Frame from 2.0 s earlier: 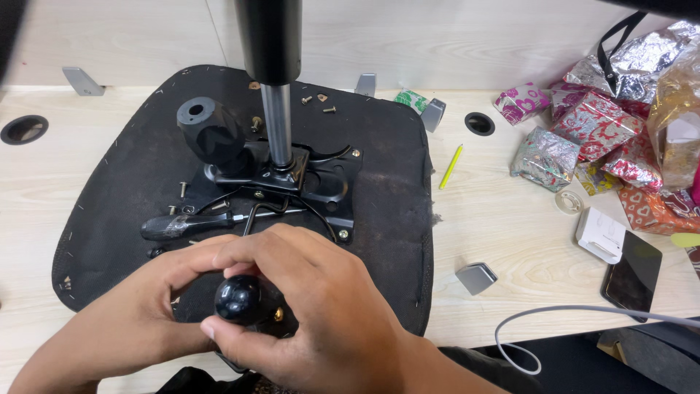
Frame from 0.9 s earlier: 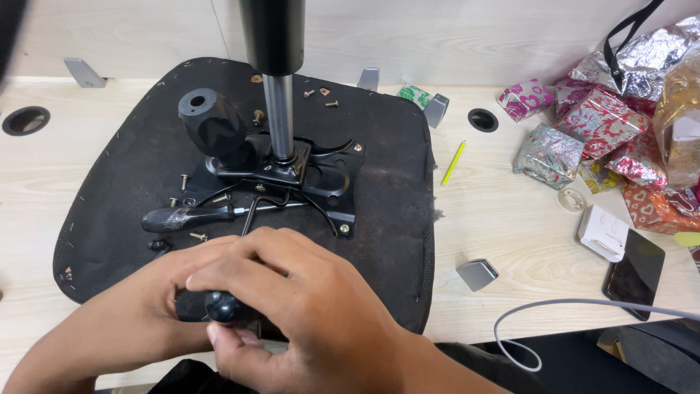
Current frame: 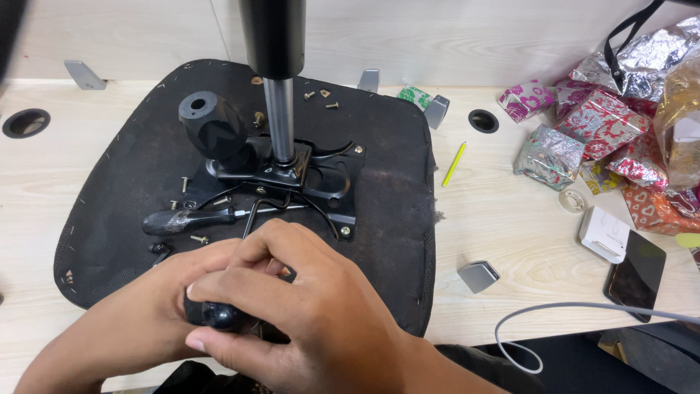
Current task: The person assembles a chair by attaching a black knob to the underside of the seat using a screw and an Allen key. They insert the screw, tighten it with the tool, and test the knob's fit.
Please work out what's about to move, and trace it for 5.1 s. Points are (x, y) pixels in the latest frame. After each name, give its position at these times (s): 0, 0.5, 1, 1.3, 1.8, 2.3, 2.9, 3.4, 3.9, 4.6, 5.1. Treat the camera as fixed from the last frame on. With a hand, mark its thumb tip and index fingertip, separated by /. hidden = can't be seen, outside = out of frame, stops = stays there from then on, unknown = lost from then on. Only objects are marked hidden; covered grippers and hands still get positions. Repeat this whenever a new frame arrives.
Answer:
screwdriver with glossy black round-ended handle: (222, 314) (222, 327) (219, 322) (230, 322) (229, 316) (226, 315) (223, 314) (225, 305) (227, 296) (228, 300) (228, 304)
left hand: (243, 338)/(268, 279) (243, 347)/(265, 296) (256, 342)/(272, 292) (243, 339)/(268, 283) (235, 337)/(254, 299) (240, 341)/(268, 309) (248, 319)/(258, 282) (236, 324)/(262, 268) (227, 331)/(260, 266) (241, 336)/(275, 267) (240, 339)/(264, 285)
right hand: (197, 355)/(196, 300) (190, 364)/(187, 326) (220, 337)/(178, 303) (219, 347)/(191, 308) (207, 352)/(184, 298) (236, 347)/(191, 326) (195, 353)/(192, 294) (219, 331)/(204, 320) (197, 335)/(202, 267) (205, 334)/(203, 278) (211, 338)/(207, 275)

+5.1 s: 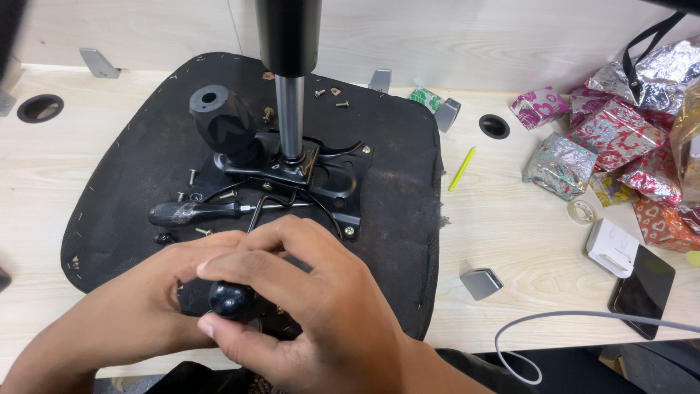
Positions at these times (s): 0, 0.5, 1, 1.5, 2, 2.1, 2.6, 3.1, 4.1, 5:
screwdriver with glossy black round-ended handle: (232, 299) (230, 299) (227, 310) (236, 279) (229, 311) (230, 313) (234, 310) (238, 306) (237, 299) (241, 298)
right hand: (214, 333)/(213, 269) (225, 334)/(202, 276) (209, 328)/(194, 279) (216, 347)/(197, 312) (210, 340)/(206, 291) (218, 343)/(203, 297) (221, 356)/(218, 323) (217, 343)/(218, 281) (235, 333)/(222, 280) (255, 326)/(222, 288)

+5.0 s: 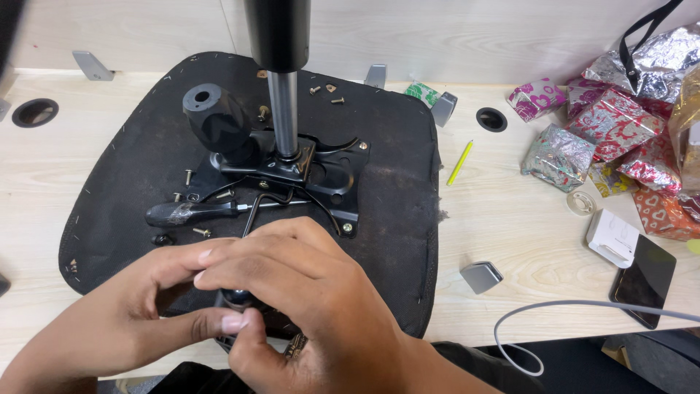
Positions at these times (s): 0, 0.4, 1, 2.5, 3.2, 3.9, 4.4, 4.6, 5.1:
screwdriver with glossy black round-ended handle: (236, 297) (237, 268) (226, 272) (257, 256) (237, 252) (235, 249) (250, 279) (255, 294) (258, 249)
left hand: (238, 324)/(259, 281) (235, 325)/(259, 259) (236, 310)/(252, 245) (294, 260)/(259, 235) (302, 227)/(266, 297) (288, 211)/(281, 256) (319, 291)/(272, 342) (305, 212)/(288, 282) (314, 205)/(308, 251)
right hand: (249, 323)/(215, 286) (208, 325)/(202, 287) (268, 322)/(244, 231) (209, 297)/(243, 286) (220, 312)/(217, 302) (220, 301)/(219, 254) (252, 351)/(232, 329) (234, 329)/(223, 297) (227, 305)/(228, 268)

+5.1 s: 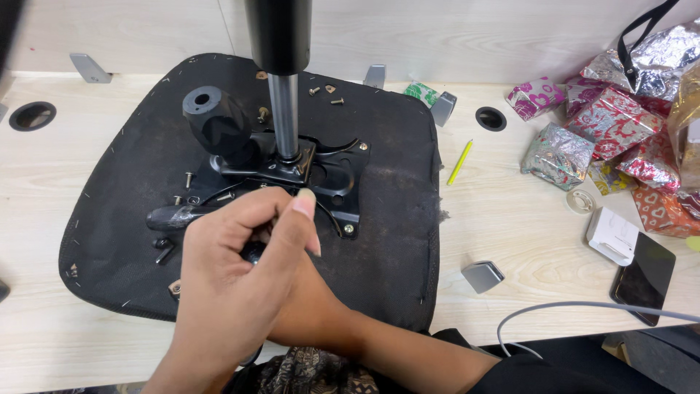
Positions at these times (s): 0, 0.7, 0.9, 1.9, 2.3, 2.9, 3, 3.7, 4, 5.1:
screwdriver with glossy black round-ended handle: (255, 253) (238, 264) (254, 286) (251, 281) (228, 260) (257, 291) (255, 273) (251, 266) (255, 303) (261, 255)
left hand: (311, 209)/(305, 255) (307, 235)/(273, 316) (247, 177)/(262, 250) (329, 252)/(318, 306) (274, 196)/(281, 231) (342, 295)/(315, 338) (339, 256)/(322, 301) (316, 219)/(311, 257) (349, 302)/(314, 340) (340, 226)/(307, 268)
right hand: (225, 310)/(226, 273) (231, 345)/(220, 308) (208, 319)/(212, 274) (255, 344)/(235, 316) (217, 315)/(216, 281) (352, 305)/(347, 312) (327, 300)/(327, 318) (251, 287)/(247, 273) (246, 310)/(247, 323) (233, 310)/(234, 280)

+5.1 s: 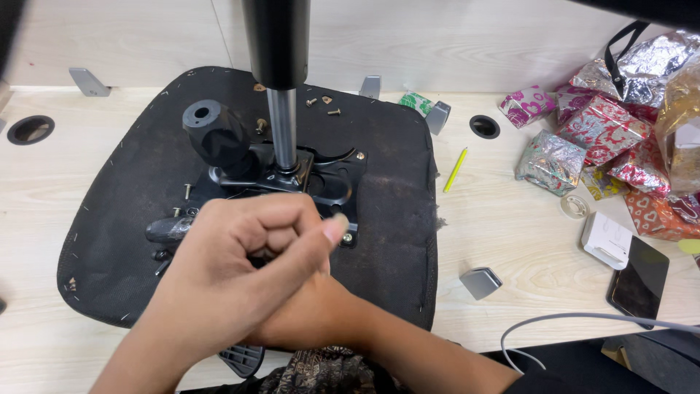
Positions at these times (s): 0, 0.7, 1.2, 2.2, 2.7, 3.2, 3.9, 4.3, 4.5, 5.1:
screwdriver with glossy black round-ended handle: (260, 260) (268, 281) (272, 275) (296, 289) (273, 242) (278, 307) (304, 270) (275, 298) (275, 273) (309, 289)
left hand: (339, 231)/(307, 273) (351, 273)/(332, 304) (353, 243)/(334, 273) (376, 292)/(344, 314) (322, 189)/(305, 234) (352, 343)/(340, 362) (383, 261)/(375, 271) (329, 313)/(353, 311) (297, 230)/(325, 203) (331, 301)/(364, 261)
right hand: (231, 316)/(233, 286) (256, 315)/(248, 290) (285, 260)/(301, 229) (273, 333)/(260, 299) (243, 309)/(248, 281) (317, 354)/(312, 342) (275, 288)/(261, 287) (279, 302)/(265, 283) (242, 297)/(240, 253) (287, 327)/(278, 312)

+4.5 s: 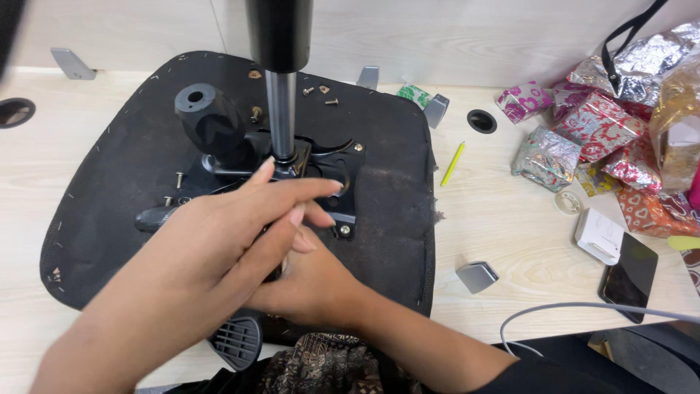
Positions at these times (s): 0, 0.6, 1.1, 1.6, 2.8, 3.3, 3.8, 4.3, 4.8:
screwdriver with glossy black round-ended handle: (275, 270) (308, 286) (262, 238) (286, 257) (284, 288) (273, 280) (273, 290) (275, 273) (281, 294)
left hand: (299, 226)/(328, 199) (334, 300)/(367, 259) (291, 257)/(276, 213) (323, 275)/(326, 232) (320, 315)/(294, 276) (289, 313)/(303, 257) (316, 326)/(273, 290) (298, 311)/(294, 255) (311, 334)/(304, 272)
right hand: (239, 294)/(236, 249) (283, 325)/(274, 310) (234, 307)/(249, 253) (250, 301)/(253, 277) (253, 330)/(255, 312) (239, 318)/(252, 301) (237, 335)/(253, 313) (241, 317)/(242, 281) (254, 336)/(270, 319)

